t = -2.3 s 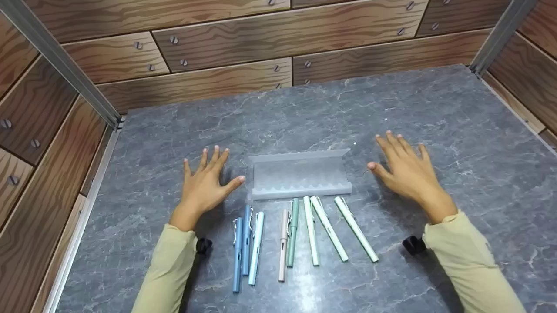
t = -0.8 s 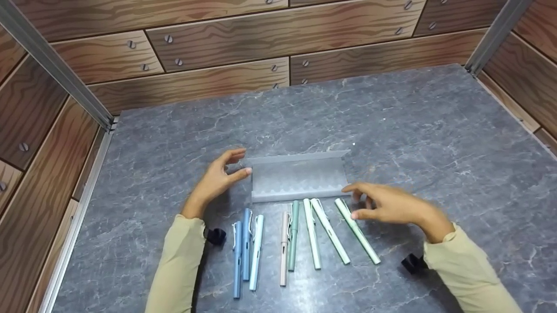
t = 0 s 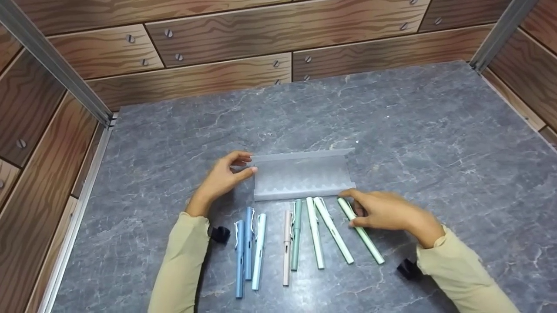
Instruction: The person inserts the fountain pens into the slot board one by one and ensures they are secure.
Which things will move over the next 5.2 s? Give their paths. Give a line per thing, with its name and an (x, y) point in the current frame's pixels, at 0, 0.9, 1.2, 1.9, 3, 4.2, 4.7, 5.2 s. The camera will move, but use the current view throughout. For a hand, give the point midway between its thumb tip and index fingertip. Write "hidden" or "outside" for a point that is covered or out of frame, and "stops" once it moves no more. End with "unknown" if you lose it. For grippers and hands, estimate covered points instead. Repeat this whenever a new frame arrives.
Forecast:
light green fountain pen: (361, 230) (365, 231) (364, 228) (362, 205) (355, 158) (349, 154) stops
right hand: (349, 213) (353, 213) (354, 211) (357, 187) (361, 142) (355, 140) (352, 139) (351, 140)

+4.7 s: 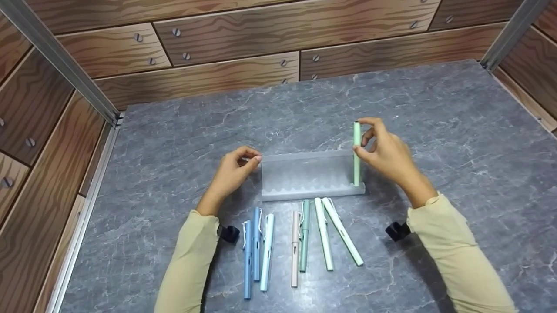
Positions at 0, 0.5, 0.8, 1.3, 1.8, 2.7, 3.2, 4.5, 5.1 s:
right hand: (362, 139) (360, 140) (359, 143) (360, 142) (361, 141) (351, 174) (340, 205) (332, 213) (333, 215)

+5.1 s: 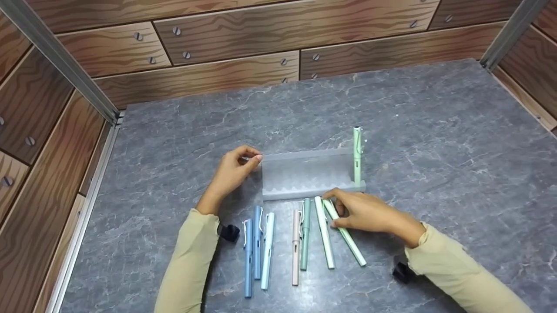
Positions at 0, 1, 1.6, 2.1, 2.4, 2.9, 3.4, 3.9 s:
light green fountain pen: (345, 233) (345, 233) (345, 234) (348, 230) (351, 219) (358, 197) (357, 179) (352, 161)
right hand: (333, 214) (333, 214) (333, 215) (336, 210) (341, 199) (352, 177) (353, 157) (355, 143)

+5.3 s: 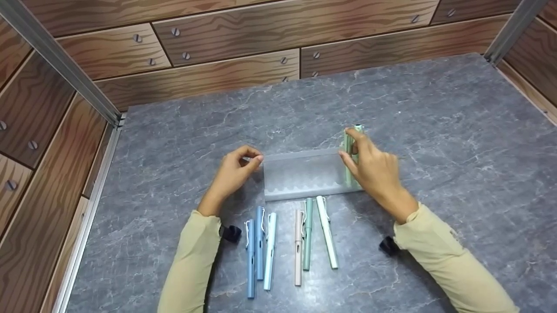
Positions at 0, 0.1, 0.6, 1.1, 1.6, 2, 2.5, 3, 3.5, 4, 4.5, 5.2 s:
right hand: (349, 147) (350, 147) (350, 147) (351, 147) (352, 146) (352, 146) (351, 146) (349, 149) (339, 168) (332, 189) (332, 207) (331, 213)

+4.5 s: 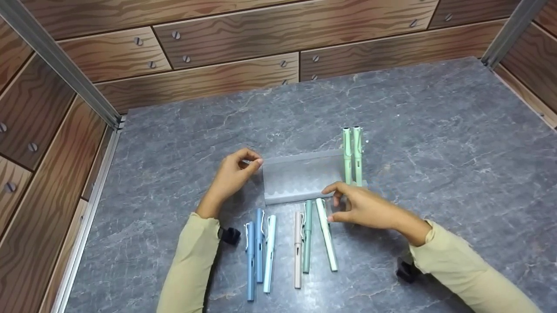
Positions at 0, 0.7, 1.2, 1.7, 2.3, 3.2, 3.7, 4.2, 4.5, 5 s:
light green fountain pen: (326, 235) (326, 235) (326, 235) (326, 237) (324, 237) (328, 235) (332, 234) (332, 235) (333, 235) (339, 217)
right hand: (331, 209) (331, 215) (329, 215) (327, 217) (321, 218) (322, 216) (323, 215) (324, 217) (325, 216) (333, 199)

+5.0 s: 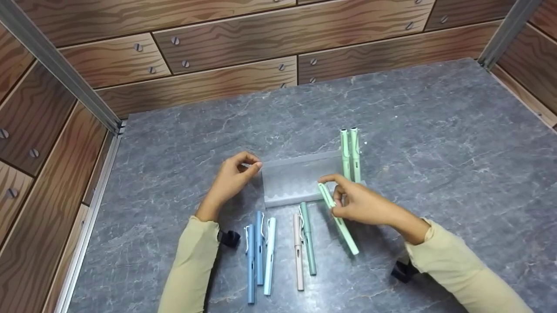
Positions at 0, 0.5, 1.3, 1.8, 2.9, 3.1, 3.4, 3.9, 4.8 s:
light green fountain pen: (338, 218) (338, 200) (340, 174) (339, 162) stops
right hand: (332, 201) (335, 182) (344, 158) (345, 149) stops

